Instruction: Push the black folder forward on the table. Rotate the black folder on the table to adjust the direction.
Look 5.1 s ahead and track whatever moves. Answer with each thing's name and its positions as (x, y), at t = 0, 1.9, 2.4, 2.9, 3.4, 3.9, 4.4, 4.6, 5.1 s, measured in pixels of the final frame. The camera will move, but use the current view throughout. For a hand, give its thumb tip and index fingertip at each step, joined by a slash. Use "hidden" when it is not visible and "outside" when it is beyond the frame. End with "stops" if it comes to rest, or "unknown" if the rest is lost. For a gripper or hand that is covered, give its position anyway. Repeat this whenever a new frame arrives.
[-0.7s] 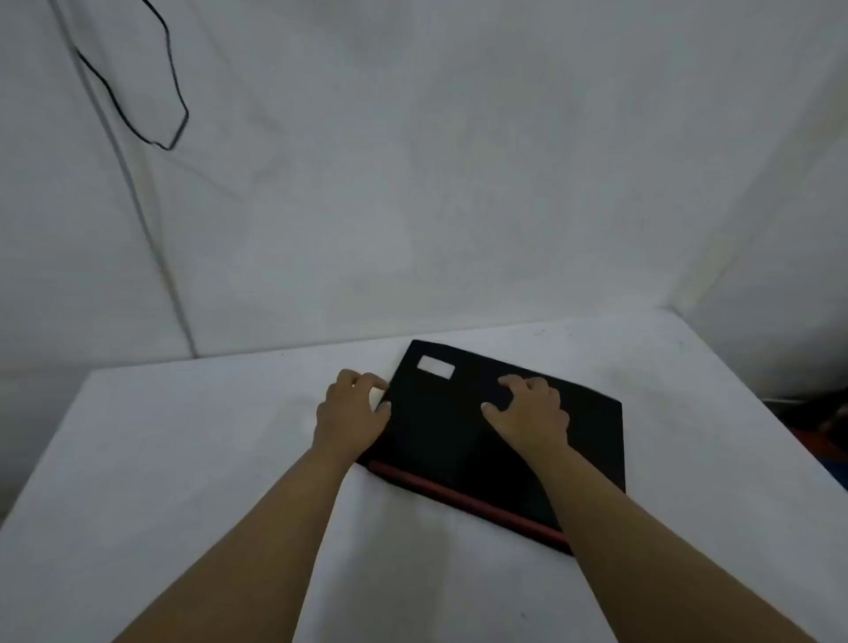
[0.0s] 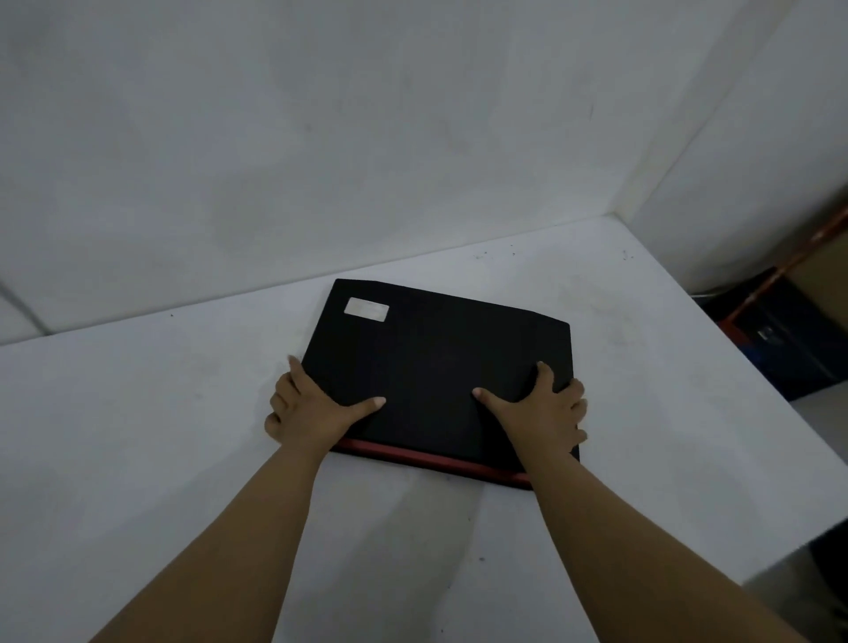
black folder-like laptop with red edge: (441, 375) (419, 413) (438, 406) (439, 409) (431, 417) (316, 449) (228, 484) (226, 485) (207, 498)
right hand: (474, 388)/(542, 366) (426, 368)/(498, 353) (473, 387)/(536, 408) (471, 381)/(532, 397) (468, 380)/(501, 418) (362, 396)/(400, 429) (299, 424)/(333, 444) (302, 451)/(336, 440) (192, 449)/(194, 387)

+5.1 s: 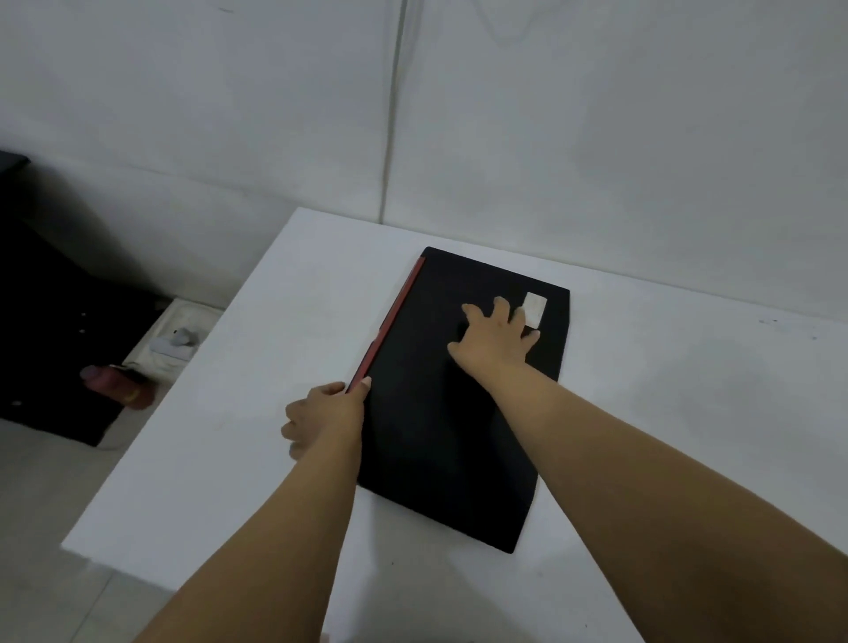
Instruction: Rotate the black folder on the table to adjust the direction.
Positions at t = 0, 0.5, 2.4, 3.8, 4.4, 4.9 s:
black folder-like laptop with red edge: (458, 384) (459, 386) (438, 374) (404, 416) (396, 435) (381, 458)
left hand: (366, 375)/(339, 388) (360, 408)/(341, 409) (347, 338)/(308, 384) (326, 369)/(271, 365) (312, 392)/(262, 394) (295, 415)/(232, 422)
right hand: (453, 345)/(469, 303) (421, 375)/(440, 323) (504, 317)/(563, 304) (460, 424)/(532, 441) (460, 445)/(536, 448) (447, 468)/(522, 467)

